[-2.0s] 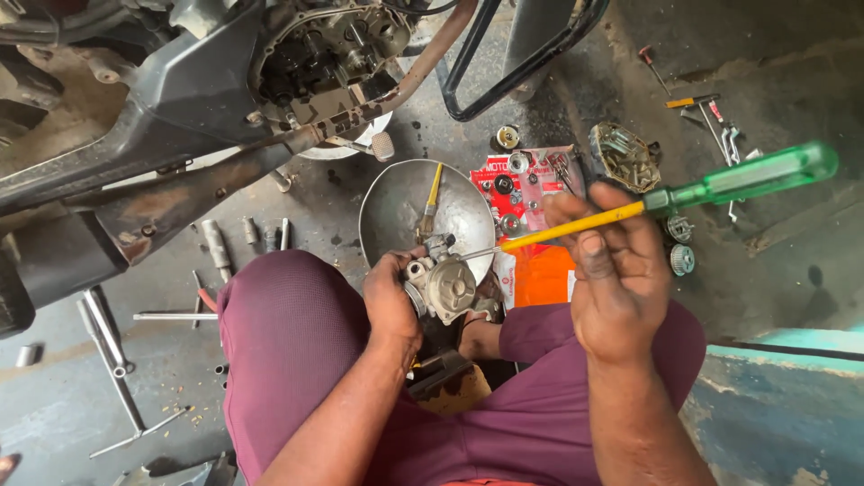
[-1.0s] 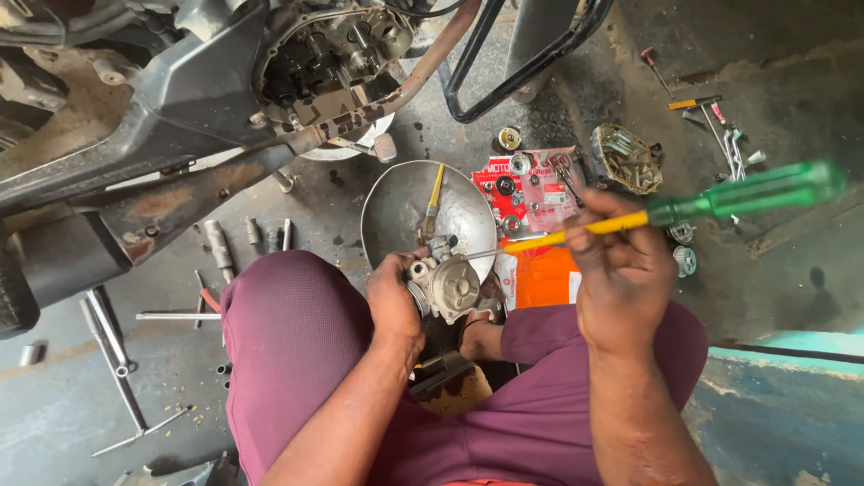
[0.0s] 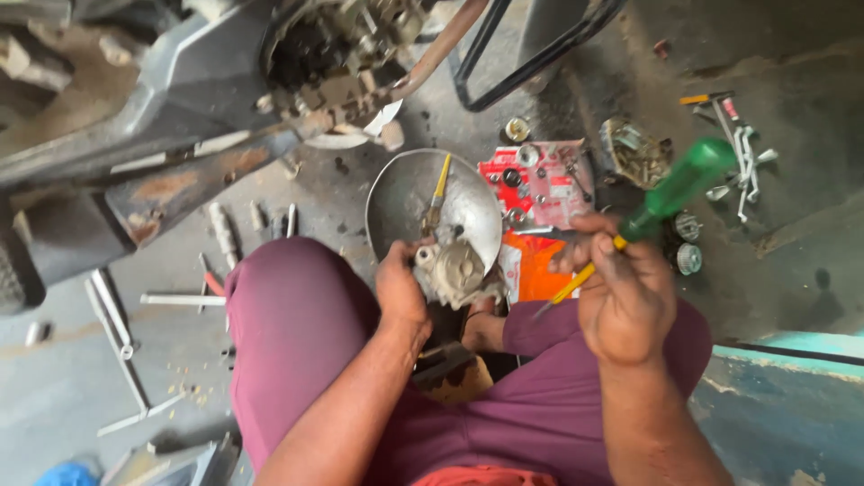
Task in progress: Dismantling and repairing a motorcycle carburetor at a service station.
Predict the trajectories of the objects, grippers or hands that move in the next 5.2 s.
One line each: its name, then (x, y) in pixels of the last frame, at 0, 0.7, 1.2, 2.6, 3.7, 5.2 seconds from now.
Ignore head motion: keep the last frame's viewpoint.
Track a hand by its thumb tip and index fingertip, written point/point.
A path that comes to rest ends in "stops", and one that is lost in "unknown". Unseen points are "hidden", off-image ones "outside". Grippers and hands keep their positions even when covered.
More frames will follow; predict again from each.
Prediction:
green-handled screwdriver with yellow shaft: (632, 232) (644, 246) (632, 256) (484, 376) (443, 240) (444, 209)
metal carburetor body: (448, 267) (450, 266) (446, 261) (448, 259) (433, 242) (438, 231)
round metal carburetor cap: (459, 266) (462, 262) (459, 256) (460, 251) (458, 226) (460, 219)
left hand: (409, 249)/(433, 242) (411, 243)/(436, 236) (402, 239)/(429, 233) (404, 238)/(428, 233) (395, 228)/(413, 218) (398, 225)/(416, 215)
right hand: (627, 247)/(607, 233) (606, 254)/(588, 235) (555, 272)/(571, 235) (479, 332)/(482, 268) (453, 263)/(467, 254) (463, 259)/(473, 252)

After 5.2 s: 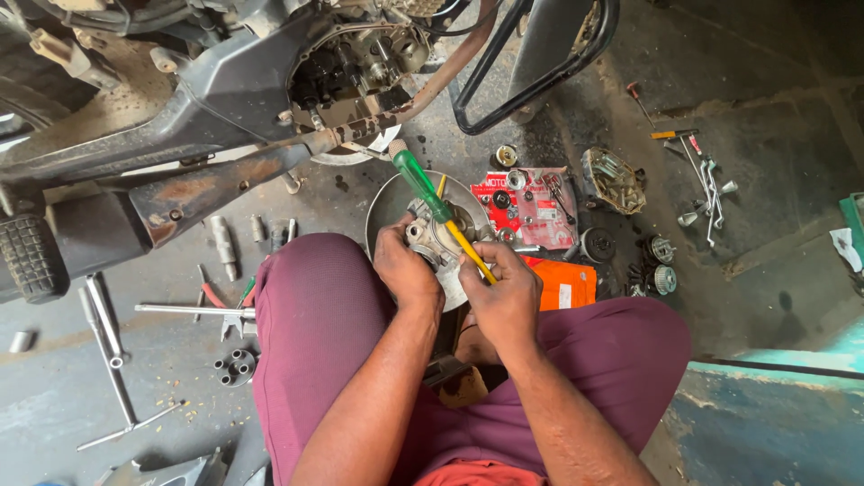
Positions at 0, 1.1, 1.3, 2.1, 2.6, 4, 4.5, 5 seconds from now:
green-handled screwdriver with yellow shaft: (443, 213) (440, 240) (440, 242) (445, 229) (498, 216) (475, 300) (473, 297) (482, 280)
metal carburetor body: (435, 236) (439, 233) (438, 231) (446, 237) (429, 235) (454, 323) stops
round metal carburetor cap: (456, 224) (456, 224) (456, 224) (464, 225) (436, 232) (454, 336) (453, 335) (455, 326)
left hand: (396, 231)/(413, 221) (396, 232)/(413, 229) (396, 232)/(413, 233) (407, 234)/(416, 227) (384, 235)/(405, 224) (436, 275)/(450, 277) stops
right hand: (463, 261)/(472, 254) (463, 266)/(475, 252) (462, 266)/(475, 251) (469, 262)/(483, 250) (500, 256)/(506, 252) (498, 315)/(491, 290) (504, 305)/(486, 280) (501, 298)/(494, 272)

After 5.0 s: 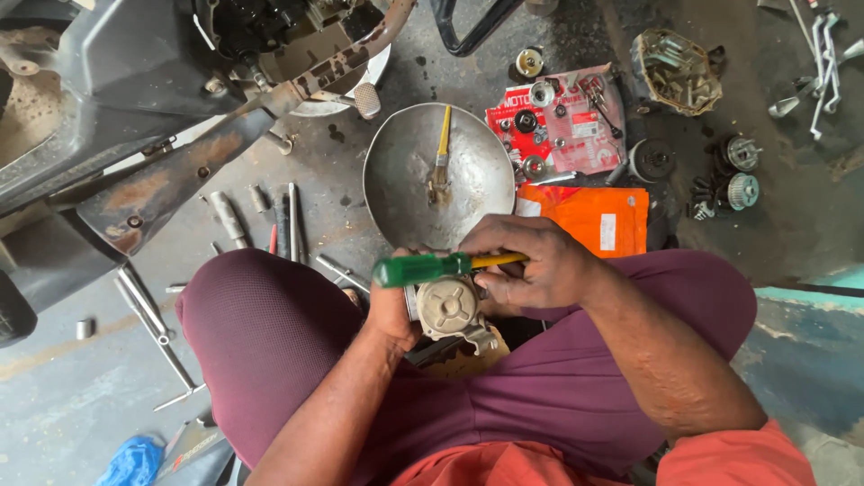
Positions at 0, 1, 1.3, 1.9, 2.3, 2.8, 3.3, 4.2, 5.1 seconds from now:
green-handled screwdriver with yellow shaft: (454, 265) (453, 180) (442, 205) hidden hidden hidden hidden hidden hidden
metal carburetor body: (445, 305) (415, 279) (404, 280) (416, 257) (429, 251) (432, 255) (436, 250) (438, 264) (425, 272)
round metal carburetor cap: (447, 305) (411, 286) (396, 290) (422, 253) (444, 251) (452, 256) (489, 235) (535, 241) (537, 253)
long coil spring: hidden hidden hidden hidden hidden hidden (458, 246) (487, 319) (518, 238)
black slide piston with rubber diaphragm: hidden hidden hidden hidden hidden hidden (449, 248) (442, 264) (431, 271)
left hand: (414, 252)/(437, 254) (380, 245)/(399, 242) (364, 251)/(383, 246) (371, 242)/(388, 231) (386, 237)/(409, 227) (387, 237)/(415, 226) (384, 234)/(407, 224) (386, 237)/(400, 230) (375, 247)/(391, 242)
right hand: (482, 281)/(464, 255) (449, 204)/(453, 203) (441, 237)/(440, 228) (456, 229)/(461, 193) (427, 293)/(432, 231) (444, 286)/(445, 232) (491, 259)/(484, 209) (572, 219)/(523, 209) (551, 236)/(529, 217)

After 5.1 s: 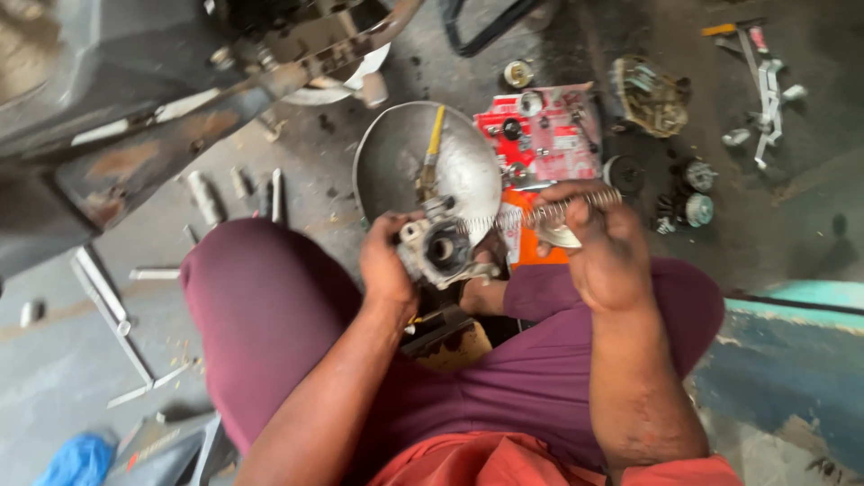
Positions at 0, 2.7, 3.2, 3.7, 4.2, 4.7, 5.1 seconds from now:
metal carburetor body: (439, 248) hidden (352, 233) (495, 264) (501, 297) (490, 305) (487, 310)
round metal carburetor cap: (558, 232) (430, 209) stops
black slide piston with rubber diaphragm: (445, 248) hidden (361, 229) (497, 260) (532, 300) (596, 305) (563, 300)
right hand: (580, 211)/(557, 196) (577, 236)/(580, 219) (536, 233)/(547, 230) (597, 335)/(603, 254) (531, 364)/(552, 324) (610, 331)/(585, 279) (598, 326)/(585, 298)

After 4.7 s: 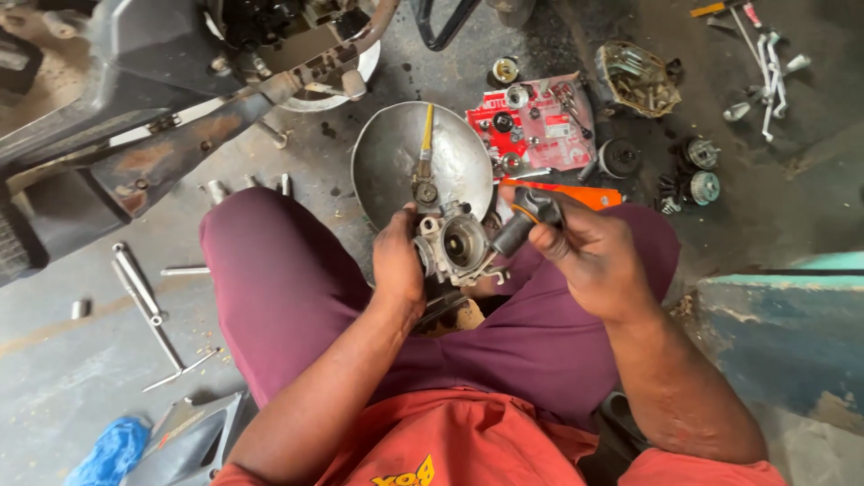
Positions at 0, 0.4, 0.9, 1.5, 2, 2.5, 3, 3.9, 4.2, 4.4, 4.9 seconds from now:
metal carburetor body: (455, 247) (453, 253) (444, 256) (442, 248) (416, 219) (407, 170) (407, 167) (430, 183) stops
black slide piston with rubber diaphragm: (524, 219) (506, 226) (548, 209) (611, 166) (582, 165) (580, 137) (595, 128) (551, 206) (545, 224) (553, 245) (546, 258)
left hand: (405, 207)/(431, 207) (406, 214)/(429, 220) (399, 220)/(420, 221) (401, 210)/(425, 216) (376, 185)/(418, 191) (404, 152)/(396, 159) (414, 157)/(391, 158) (530, 231)/(534, 207) (514, 244)/(524, 217) (512, 256)/(525, 230) (509, 266)/(522, 234)
right hand: (534, 237)/(516, 199) (537, 244)/(527, 223) (570, 201)/(577, 190) (619, 191)/(609, 196) (610, 171)/(607, 170) (609, 137)/(613, 135) (608, 137)/(618, 130) (579, 236)/(601, 211) (568, 272)/(575, 256) (563, 293)/(605, 213) (545, 302)/(569, 224)

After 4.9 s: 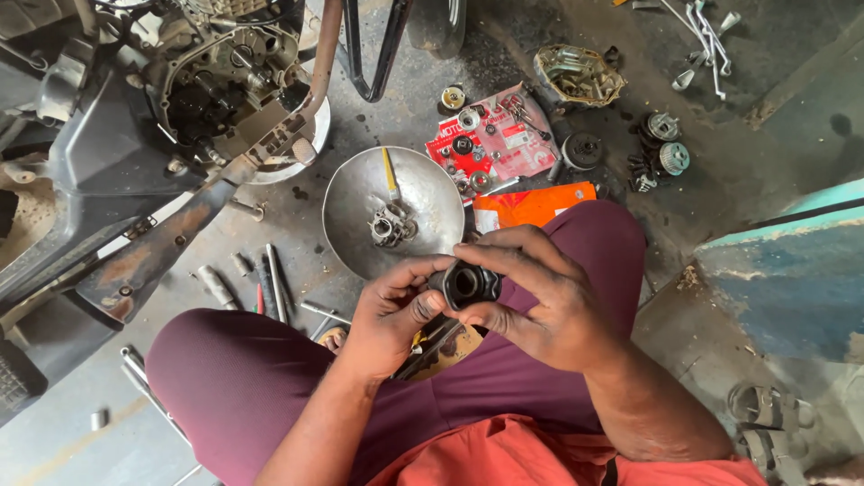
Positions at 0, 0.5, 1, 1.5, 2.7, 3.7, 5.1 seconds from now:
black slide piston with rubber diaphragm: (466, 283) (464, 280) (452, 262) (450, 275) (437, 268) (451, 313) (442, 276)
left hand: (440, 299)/(450, 263) (444, 299)/(445, 262) (424, 300)/(423, 258) (435, 308)/(414, 268) (413, 290)/(431, 264) (434, 323)/(436, 291) (424, 326)/(402, 261)
right hand: (465, 328)/(465, 251) (467, 321)/(475, 245) (497, 285)/(496, 255) (495, 272)/(492, 254) (460, 293)/(466, 288) (484, 297)/(482, 281) (463, 300)/(473, 286)

